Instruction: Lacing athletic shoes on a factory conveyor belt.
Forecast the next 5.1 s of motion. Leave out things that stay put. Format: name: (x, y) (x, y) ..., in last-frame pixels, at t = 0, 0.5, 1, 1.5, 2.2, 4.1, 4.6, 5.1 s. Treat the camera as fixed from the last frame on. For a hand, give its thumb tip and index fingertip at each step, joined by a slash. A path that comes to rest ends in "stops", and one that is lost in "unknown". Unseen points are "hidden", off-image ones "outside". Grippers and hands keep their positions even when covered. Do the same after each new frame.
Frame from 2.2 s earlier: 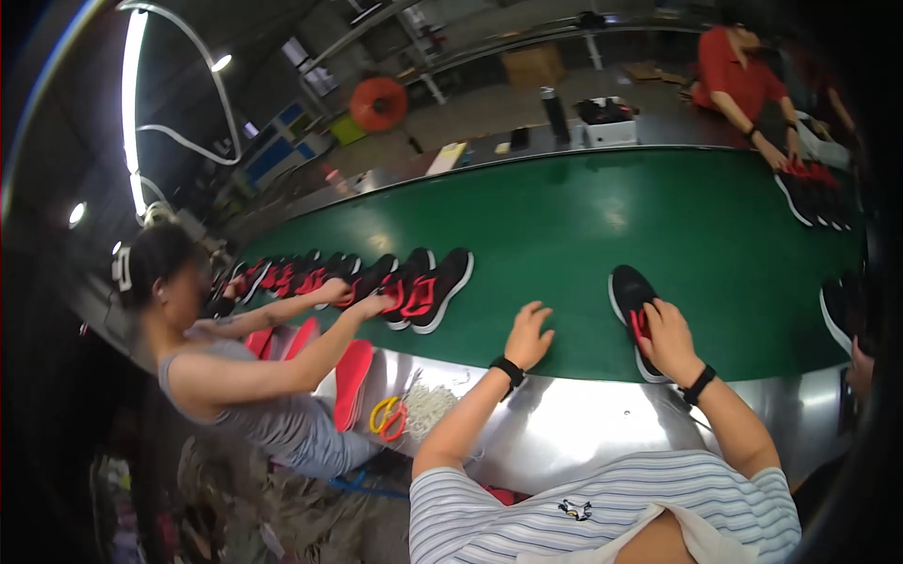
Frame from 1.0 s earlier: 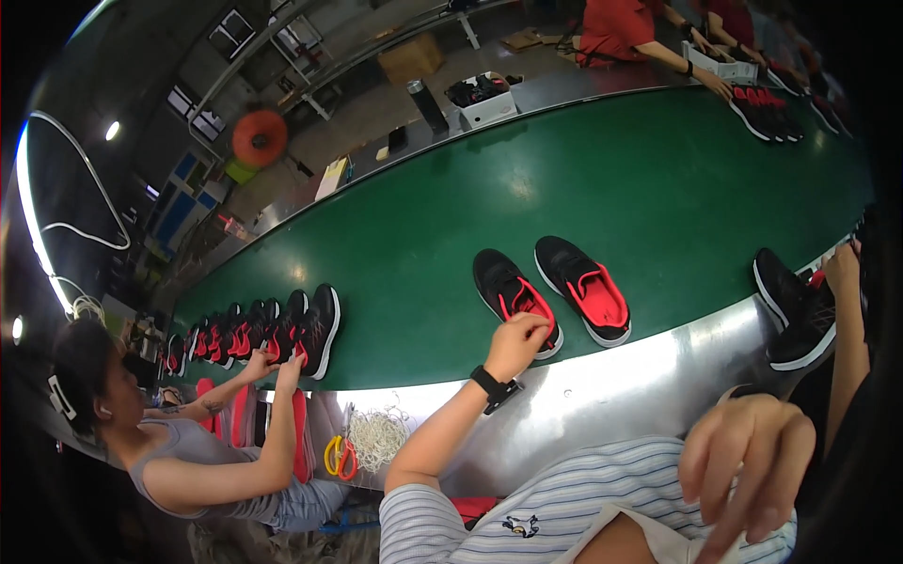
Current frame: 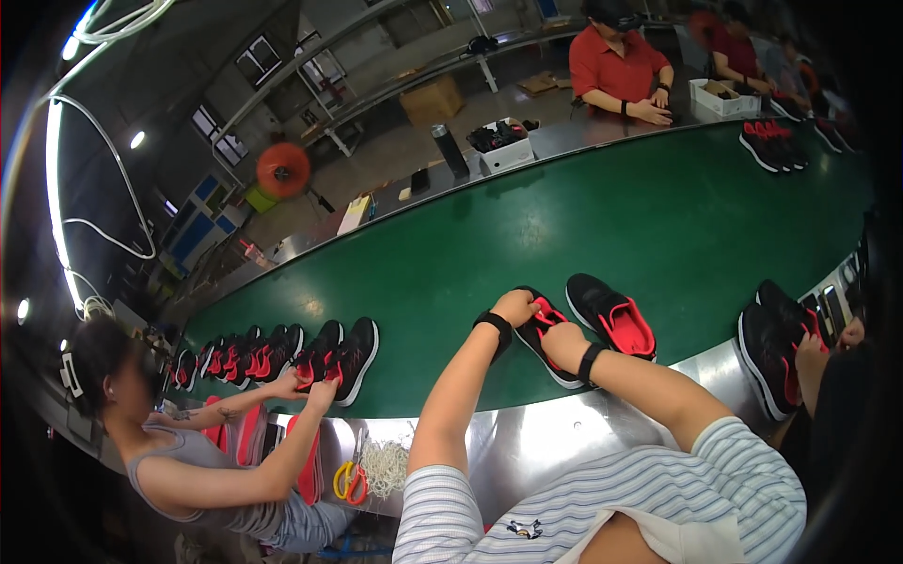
black sneaker with red lining: (547, 336) (554, 331) (564, 337) (583, 329) (659, 174) stops
black sneaker with red lining: (356, 360) (356, 360) (356, 360) (356, 360) (367, 358) (517, 330) (529, 342) (550, 303)
black sneaker with red lining: (323, 354) (323, 354) (323, 354) (323, 354) (323, 354) (323, 354) (367, 351) (511, 332)
left hand: (537, 306)/(530, 309) (561, 336)/(566, 326) (574, 437)/(580, 432) (572, 427)/(576, 423) (382, 383)/(380, 381) (536, 341)/(542, 324) (382, 380)/(374, 373) (560, 361)/(563, 345)
right hand: (554, 347)/(557, 348) (579, 380)/(578, 367) (595, 369)/(597, 357) (601, 360)/(601, 349) (607, 445)/(600, 424) (545, 358)/(551, 358) (591, 369)/(586, 363) (585, 329)/(578, 314)

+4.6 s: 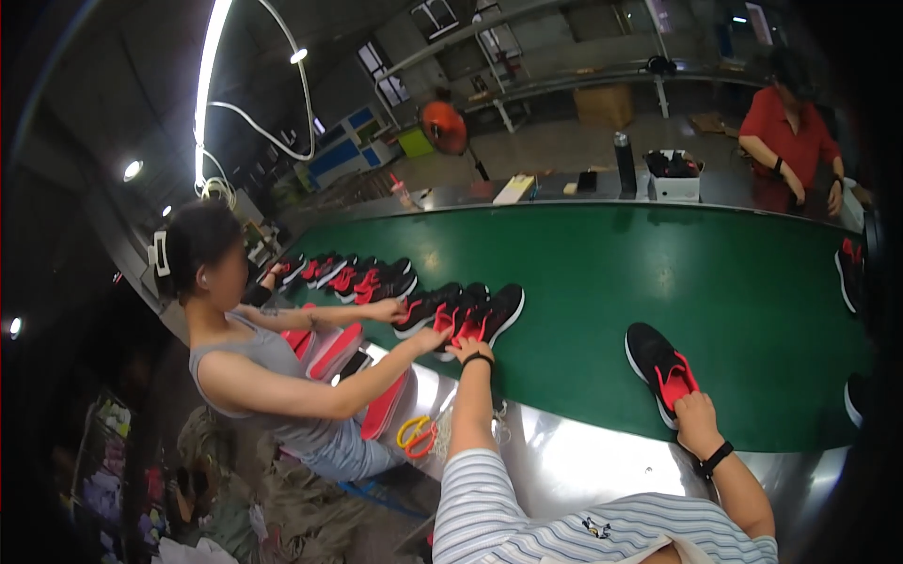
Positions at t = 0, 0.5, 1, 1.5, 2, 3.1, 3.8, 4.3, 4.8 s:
black sneaker with red lining: (663, 369) (698, 340) (744, 341) stops
black sneaker with red lining: (490, 319) (643, 354) (671, 372) (675, 377) (680, 373) (713, 336) (725, 339) stops
black sneaker with red lining: (463, 313) (463, 313) (463, 313) (463, 313) (463, 313) (632, 356) (669, 373) (676, 379) (682, 380)
left hand: (487, 351)/(481, 342) (660, 401)/(668, 387) (655, 345)/(649, 343) (670, 340)/(671, 337) (683, 368)/(694, 362) (652, 401)/(651, 388) (641, 391)/(642, 386) (681, 382)/(684, 371) (691, 360)/(689, 353)
right hand: (680, 421)/(679, 414) (693, 380)/(694, 363) (679, 372)/(679, 362) (682, 397)/(679, 393) (686, 402)/(684, 394) (682, 380)/(688, 341) (686, 344)/(686, 330) (702, 385)/(702, 374) (688, 388)/(688, 383)

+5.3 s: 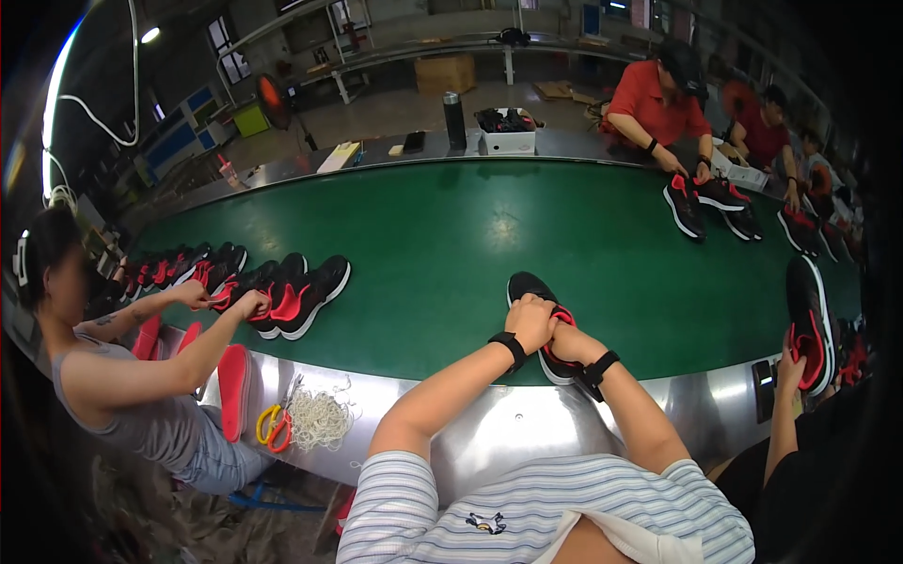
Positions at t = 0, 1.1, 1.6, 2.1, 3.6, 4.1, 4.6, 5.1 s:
black sneaker with red lining: (543, 327) (559, 314) (624, 321) stops
black sneaker with red lining: (315, 296) (480, 314) (524, 326) (542, 325) (555, 323) (563, 320) (587, 324) (587, 324)
left hand: (553, 320)/(552, 307) (495, 342)/(486, 331) (502, 355)/(504, 346) (499, 317)/(504, 301) (486, 401)/(500, 398) (513, 388)/(531, 393) (517, 397)/(529, 402) (516, 395)/(526, 398)
right hand: (547, 338)/(547, 338) (570, 347)/(572, 335) (532, 302)/(528, 292) (515, 351)/(514, 344) (521, 365)/(532, 348) (540, 391)/(543, 369) (525, 420)/(528, 395) (532, 414)/(527, 398)

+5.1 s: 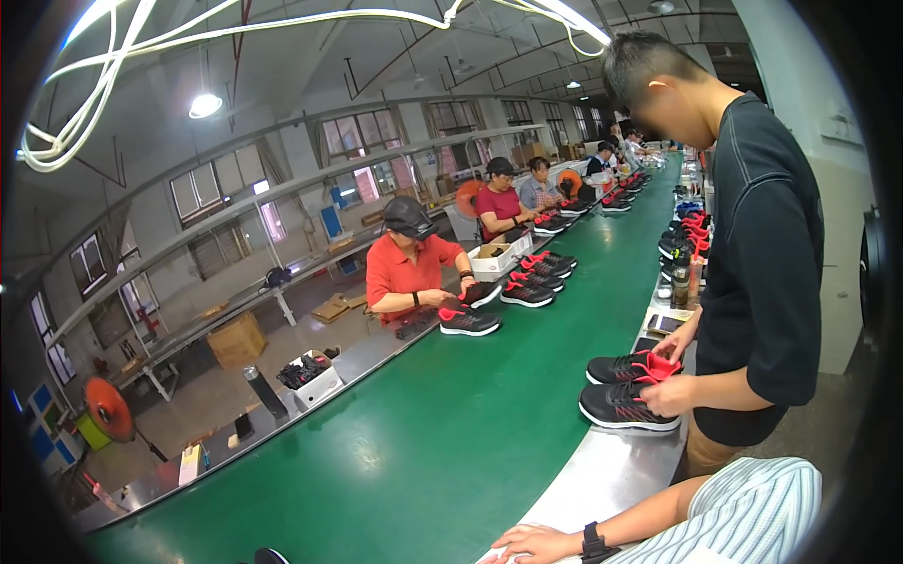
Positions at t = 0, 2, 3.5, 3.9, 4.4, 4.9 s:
black sneaker with red lining: outside outside outside outside outside (404, 541)
left hand: (488, 563)/(499, 558) (498, 542)/(496, 536) outside outside outside outside/(451, 556)
right hand: (516, 561)/(500, 557) (512, 530)/(496, 505) (508, 542)/(491, 517) (542, 550)/(511, 526) (514, 537)/(502, 535) (412, 549)/(397, 549)

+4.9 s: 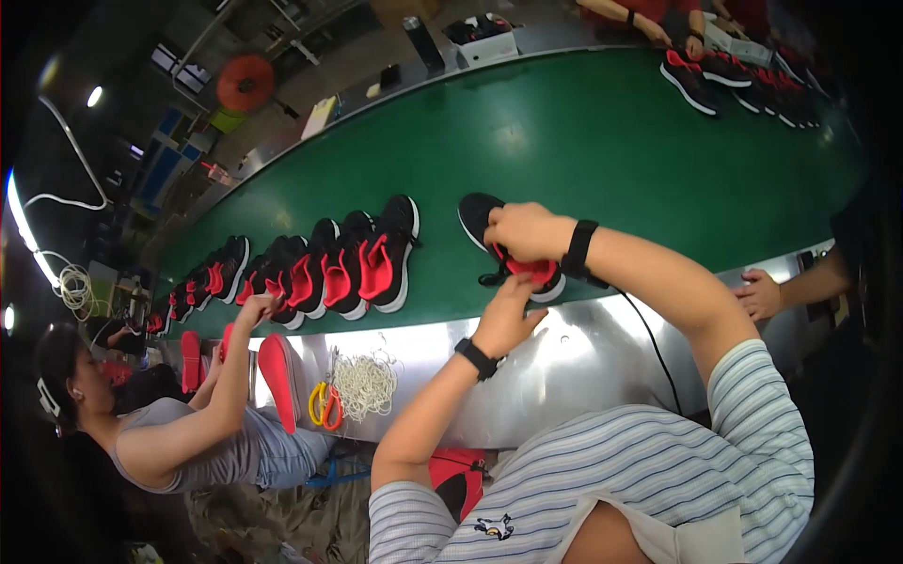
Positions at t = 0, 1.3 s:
left hand: (543, 313)/(538, 285) (508, 215)/(506, 213)
right hand: (508, 255)/(495, 247) (534, 255)/(535, 255)

